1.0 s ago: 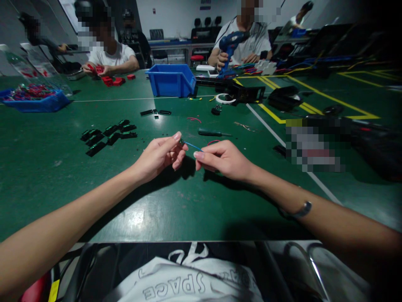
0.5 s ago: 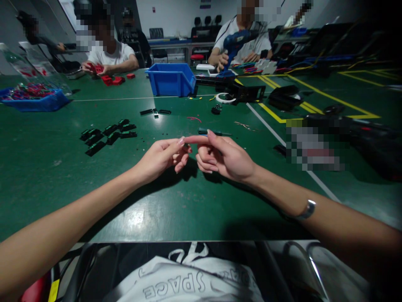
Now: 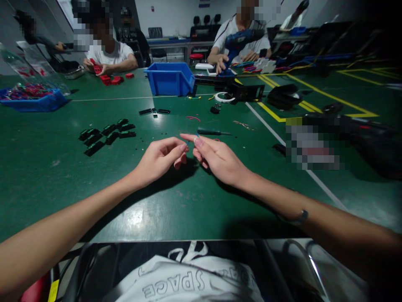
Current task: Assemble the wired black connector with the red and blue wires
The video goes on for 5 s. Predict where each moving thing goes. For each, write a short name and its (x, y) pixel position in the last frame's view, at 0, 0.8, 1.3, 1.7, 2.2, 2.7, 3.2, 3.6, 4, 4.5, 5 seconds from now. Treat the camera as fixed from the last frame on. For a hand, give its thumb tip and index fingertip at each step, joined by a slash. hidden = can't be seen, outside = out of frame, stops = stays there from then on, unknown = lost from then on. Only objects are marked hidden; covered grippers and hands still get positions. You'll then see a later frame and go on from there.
small green circuit board: hidden (192, 156) (192, 157) (193, 158) (192, 157) (190, 156) (188, 155) (186, 154) (182, 146) (182, 145) (184, 148)
short blue wire: hidden hidden hidden hidden hidden hidden hidden (190, 154) (194, 145) (199, 131) (188, 149)
left hand: (189, 147)/(188, 156) (192, 167)/(195, 158) (191, 167)/(193, 158) (190, 167)/(191, 162) (199, 163)/(192, 169) (198, 171)/(190, 169) (196, 177)/(192, 170) (191, 164)/(188, 156) (190, 155)/(181, 146) (192, 155)/(181, 146) (192, 158)/(182, 148)
right hand: (197, 139)/(180, 139) (190, 146)/(205, 164) (189, 146)/(205, 164) (189, 149)/(207, 165) (189, 154)/(195, 168) (189, 160)/(194, 174) (189, 162)/(193, 175) (192, 149)/(198, 166) (196, 133)/(189, 148) (203, 129)/(198, 146) (195, 145)/(200, 157)

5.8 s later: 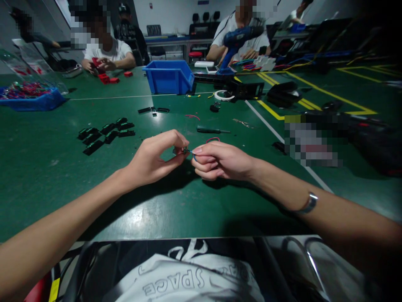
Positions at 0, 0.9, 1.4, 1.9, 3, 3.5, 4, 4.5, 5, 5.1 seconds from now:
short blue wire: (192, 153) (186, 161) (189, 155) (189, 157) (187, 161) (193, 153) (188, 153) (190, 157) (192, 162) (191, 162)
left hand: (189, 160)/(181, 154) (190, 142)/(178, 172) (188, 160)/(190, 164) (180, 156)/(187, 153) (192, 155)/(180, 164) (185, 157)/(186, 153) (181, 133)/(181, 149) (190, 160)/(188, 163) (178, 158)/(191, 154) (177, 158)/(190, 154)
right hand: (191, 153)/(214, 160) (190, 167)/(199, 174) (191, 154)/(204, 171) (187, 152)/(208, 165) (188, 168)/(200, 177) (190, 149)/(211, 163) (189, 158)/(206, 169) (189, 161)/(206, 174) (190, 158)/(214, 169) (188, 157)/(212, 169)

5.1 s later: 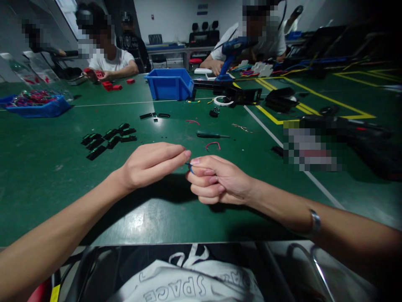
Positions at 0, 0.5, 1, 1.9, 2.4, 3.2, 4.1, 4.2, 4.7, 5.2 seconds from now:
left hand: (177, 163)/(190, 159) (184, 140)/(180, 169) (189, 162)/(188, 166) (189, 146)/(179, 168) (192, 168)/(186, 164) (180, 171)/(180, 174) (191, 165)/(186, 173) (189, 162)/(188, 165) (176, 174)/(191, 172) (186, 144)/(180, 164)
right hand: (188, 163)/(211, 174) (191, 173)/(199, 178) (192, 158)/(208, 174) (190, 170)/(203, 180) (190, 160)/(207, 178) (188, 170)/(213, 178) (189, 169)/(205, 184) (191, 160)/(210, 177) (191, 168)/(218, 180) (193, 168)/(208, 179)

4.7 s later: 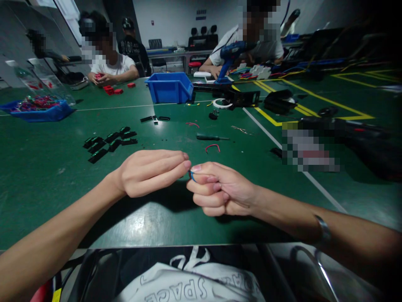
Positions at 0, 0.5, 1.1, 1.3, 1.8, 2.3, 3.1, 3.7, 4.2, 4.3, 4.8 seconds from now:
small green circuit board: hidden (184, 162) (186, 166) (186, 162) (189, 170) (184, 162) (175, 164) (177, 174) (179, 166) hidden hidden
short blue wire: (192, 174) (188, 166) (189, 170) (190, 165) (191, 174) (188, 164) (179, 166) (180, 176) (180, 169) (180, 170) (180, 174)
left hand: (175, 177)/(191, 174) (185, 147)/(180, 166) (192, 175)/(191, 174) (190, 173)/(192, 165) (180, 173)/(188, 176) (184, 143)/(181, 162) (179, 170)/(176, 167) (169, 177)/(175, 181) (182, 155)/(177, 176) (185, 166)/(177, 179) (183, 165)/(175, 170)
right hand: (190, 171)/(216, 182) (193, 171)/(207, 181) (191, 166)/(207, 183) (193, 160)/(213, 175) (190, 170)/(212, 177) (191, 169)/(208, 180) (181, 169)/(196, 177) (180, 175)/(202, 180) (184, 174)/(192, 180) (183, 175)/(188, 180) (181, 161)/(195, 173)

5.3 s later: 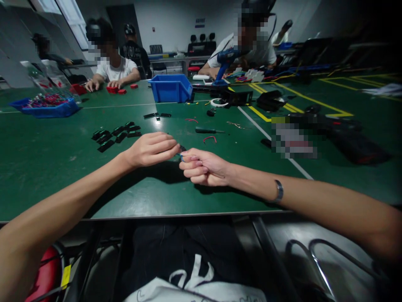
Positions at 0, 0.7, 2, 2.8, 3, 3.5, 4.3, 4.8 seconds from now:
small green circuit board: hidden (183, 155) (181, 152) (179, 149) (175, 142) (175, 144) (176, 147) (177, 147)
short blue wire: (182, 157) (184, 156) (184, 149) (185, 149) (190, 141) (187, 145) (185, 152) (188, 153)
left hand: (172, 154)/(178, 153) (185, 152)/(179, 165) (176, 143)/(181, 153) (181, 154)/(182, 150) (180, 146)/(182, 145) (179, 145)/(180, 145) (180, 153)/(183, 148) (183, 152)/(185, 148)
right hand: (181, 155)/(198, 158) (186, 161)/(195, 168) (187, 150)/(198, 164) (186, 148)/(201, 159) (189, 141)/(195, 155) (186, 152)/(178, 160) (186, 154)/(178, 163) (186, 151)/(185, 162)

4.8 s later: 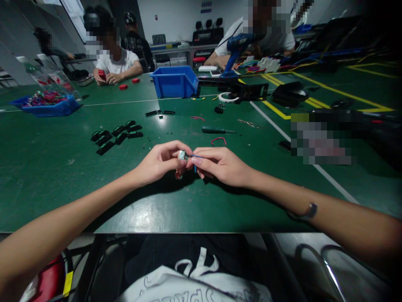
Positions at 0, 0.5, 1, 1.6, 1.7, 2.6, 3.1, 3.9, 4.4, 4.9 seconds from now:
small green circuit board: (182, 155) (181, 149) (183, 153) (190, 153) (191, 152) (194, 147) (193, 145) (193, 146) (192, 148) (192, 151)
short blue wire: (195, 164) hidden hidden (220, 134) stops
left hand: (189, 162)/(192, 156) (185, 155)/(185, 148) (188, 160)/(184, 152) (189, 163)/(185, 148) (188, 161)/(185, 142) (186, 160)/(186, 157) (187, 161)/(186, 159) (180, 150)/(187, 145) (169, 139)/(173, 135) (176, 146)/(180, 144)
right hand: (193, 161)/(191, 172) (218, 127)/(224, 139) (201, 145)/(197, 143) (191, 157)/(191, 158) (193, 154)/(192, 156) (196, 151)/(194, 150) (195, 151)/(194, 150) (196, 149)/(193, 152) (195, 151)/(193, 152) (194, 156)/(192, 153)

